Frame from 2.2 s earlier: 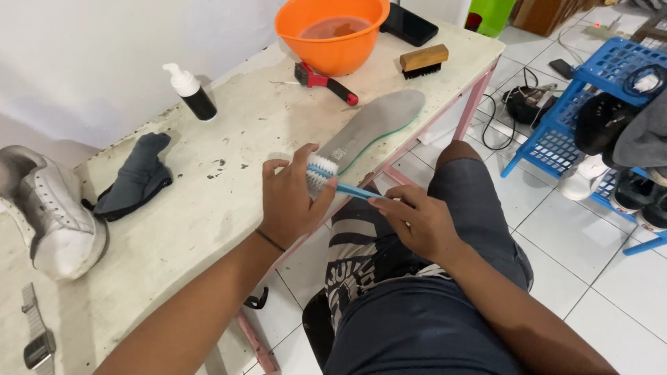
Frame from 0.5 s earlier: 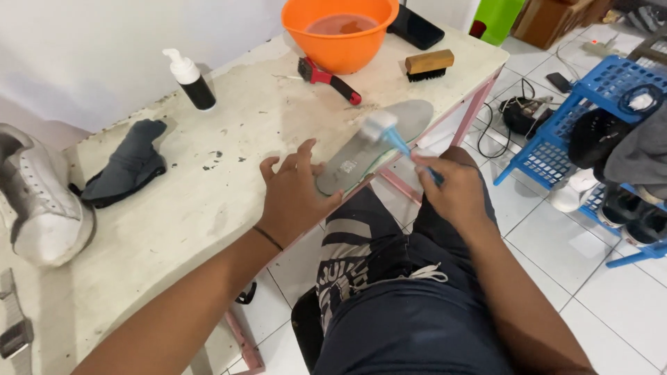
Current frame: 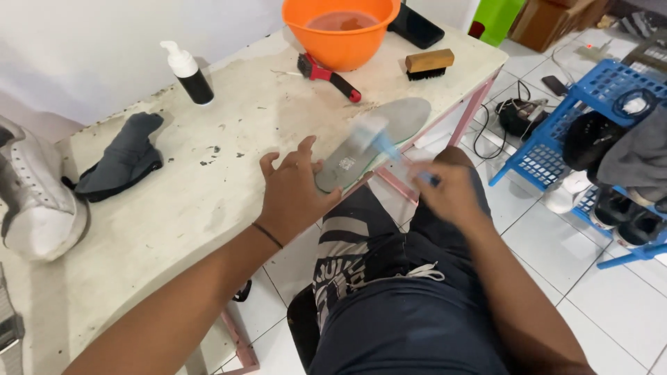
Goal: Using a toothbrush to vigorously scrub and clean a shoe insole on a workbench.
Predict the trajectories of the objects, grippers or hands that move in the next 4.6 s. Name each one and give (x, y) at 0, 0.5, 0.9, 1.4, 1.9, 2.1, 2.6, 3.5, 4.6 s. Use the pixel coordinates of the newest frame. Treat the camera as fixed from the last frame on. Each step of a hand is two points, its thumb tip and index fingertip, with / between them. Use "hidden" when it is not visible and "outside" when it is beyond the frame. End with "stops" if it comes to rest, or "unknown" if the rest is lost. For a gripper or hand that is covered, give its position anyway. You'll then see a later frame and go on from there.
blue brush with white bristles: (389, 148) (399, 141) (379, 147) (399, 153) (385, 146) (390, 152) (396, 151) (380, 153) (390, 164)
gray shoe insole with green edge: (373, 144) (372, 145) (374, 137) (383, 139) (381, 131) (389, 141) (389, 147) (389, 137) (392, 138)
left hand: (339, 190)/(314, 141) (339, 191)/(318, 147) (336, 189)/(352, 175) (338, 188)/(351, 175) (346, 182)/(359, 169) (347, 182)/(360, 166) (371, 213)/(365, 161) (367, 231)/(366, 168) (361, 222)/(365, 166)
right hand: (415, 180)/(409, 171) (421, 171)/(424, 139) (402, 173)/(391, 159) (426, 178)/(412, 162) (402, 174)/(389, 155) (415, 182)/(401, 163) (417, 181)/(403, 162) (403, 189)/(385, 167) (417, 195)/(397, 171)

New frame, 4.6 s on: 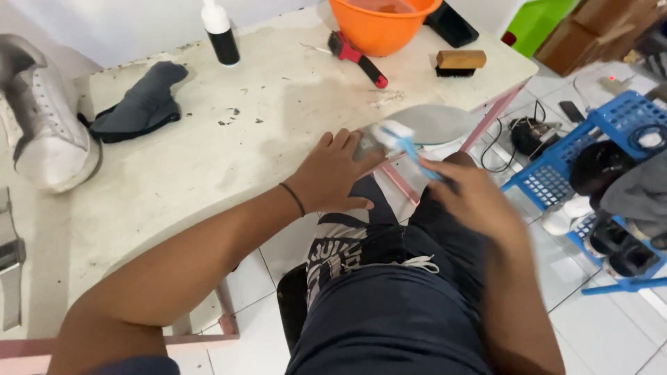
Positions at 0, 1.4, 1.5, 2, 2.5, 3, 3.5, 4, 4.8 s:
blue brush with white bristles: (411, 152) (399, 142) (408, 148) (402, 149) (387, 144) (387, 143) (404, 152) (394, 142) (390, 143)
gray shoe insole with green edge: (417, 127) (411, 124) (414, 126) (411, 126) (403, 122) (408, 123) (411, 124) (409, 119) (408, 119)
right hand: (431, 187)/(416, 161) (422, 171)/(404, 152) (432, 172)/(414, 157) (426, 185)/(409, 162) (404, 180)/(391, 157) (406, 174)/(395, 151) (419, 180)/(407, 162) (413, 171)/(396, 151) (403, 168)/(390, 143)

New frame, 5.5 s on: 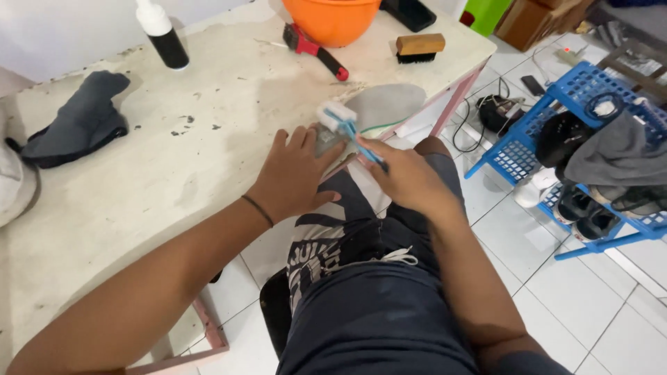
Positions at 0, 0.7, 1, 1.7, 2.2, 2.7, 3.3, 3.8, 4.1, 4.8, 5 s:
blue brush with white bristles: (352, 134) (364, 138) (363, 138) (363, 140) (350, 133) (350, 135) (344, 147) (352, 138) (371, 126) (450, 126) (465, 123)
gray shoe insole with green edge: (371, 111) (373, 111) (371, 110) (372, 111) (368, 111) (366, 113) (368, 115) (367, 112) (363, 116) (343, 108) (343, 108)
left hand: (338, 197)/(349, 140) (322, 194)/(343, 145) (319, 192)/(345, 141) (320, 192)/(344, 145) (319, 192)/(343, 144) (319, 191)/(343, 144) (320, 192)/(341, 149) (321, 190)/(345, 143) (322, 192)/(345, 145) (298, 147)/(294, 102) (298, 145)/(298, 104)
right hand: (369, 163)/(352, 136) (384, 166)/(368, 143) (385, 163)/(367, 141) (384, 170)/(370, 151) (364, 166)/(352, 142) (367, 167)/(355, 144) (367, 177)/(356, 164) (377, 173)/(367, 168) (393, 158)/(401, 166) (439, 156)/(454, 131) (452, 152)/(471, 130)

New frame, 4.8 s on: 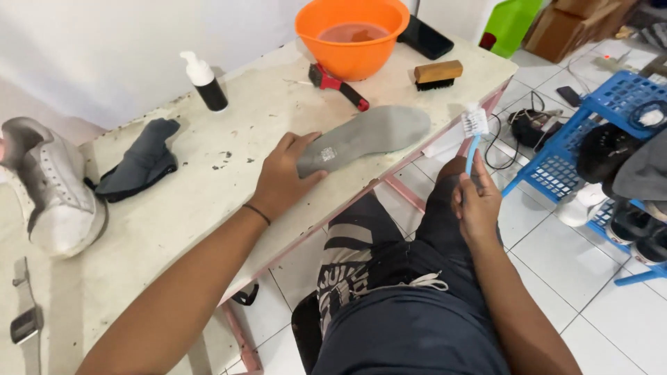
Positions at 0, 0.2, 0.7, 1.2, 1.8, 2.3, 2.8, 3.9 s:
blue brush with white bristles: (473, 146) (489, 142) (498, 147) (498, 148) (497, 146) (464, 152) (461, 149) (422, 159)
gray shoe insole with green edge: (365, 135) (365, 136) (358, 147) (366, 143) (370, 143) (376, 158) (363, 150) (367, 153)
left hand: (325, 174)/(319, 133) (324, 172)/(323, 135) (310, 169)/(311, 139) (333, 183)/(334, 162) (344, 183)/(344, 161) (349, 200)/(343, 153) (345, 191)/(329, 152) (349, 198)/(334, 151)
right hand: (464, 176)/(478, 151) (477, 172)/(495, 149) (485, 174)/(505, 152) (485, 173)/(504, 152) (483, 173)/(503, 153) (466, 176)/(468, 159) (455, 177)/(466, 158) (430, 188)/(434, 169)

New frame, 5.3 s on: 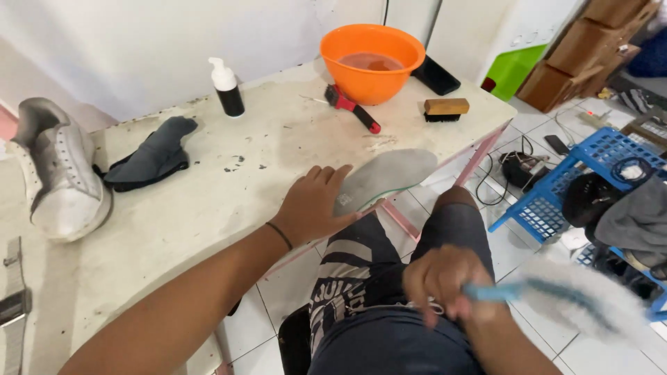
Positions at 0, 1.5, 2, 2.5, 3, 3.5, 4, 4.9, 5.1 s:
blue brush with white bristles: (532, 292) hidden hidden (644, 354) (493, 224) (488, 192) (479, 190) stops
left hand: (360, 215)/(350, 167) (358, 210)/(350, 176) (357, 212)/(349, 174) (357, 214)/(349, 177) (357, 207)/(346, 169) (355, 209)/(344, 168) (353, 207)/(349, 165) (347, 195)/(348, 179) (340, 189)/(347, 182)

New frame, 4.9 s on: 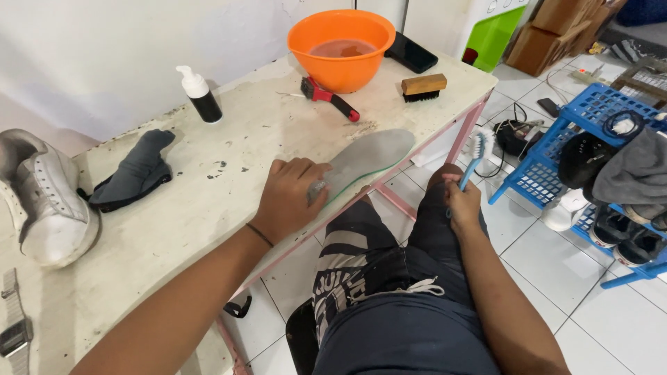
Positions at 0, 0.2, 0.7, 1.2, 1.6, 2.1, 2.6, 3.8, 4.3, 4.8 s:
blue brush with white bristles: (471, 167) (470, 166) (468, 167) (468, 163) (456, 162) (403, 174) (374, 194) (369, 204) stops
left hand: (329, 187)/(327, 172) (321, 182)/(327, 174) (328, 187)/(332, 172) (328, 188)/(333, 173) (329, 187)/(333, 172) (329, 180)/(329, 155) (340, 196)/(345, 173) (344, 202)/(345, 192) (343, 199)/(342, 193) (343, 195)/(341, 196)
right hand: (447, 181)/(444, 174) (447, 181)/(443, 176) (446, 180)/(442, 176) (444, 180)/(441, 176) (445, 176)/(438, 176) (406, 195)/(401, 190) (391, 210)/(381, 206) (383, 218)/(378, 213) stops

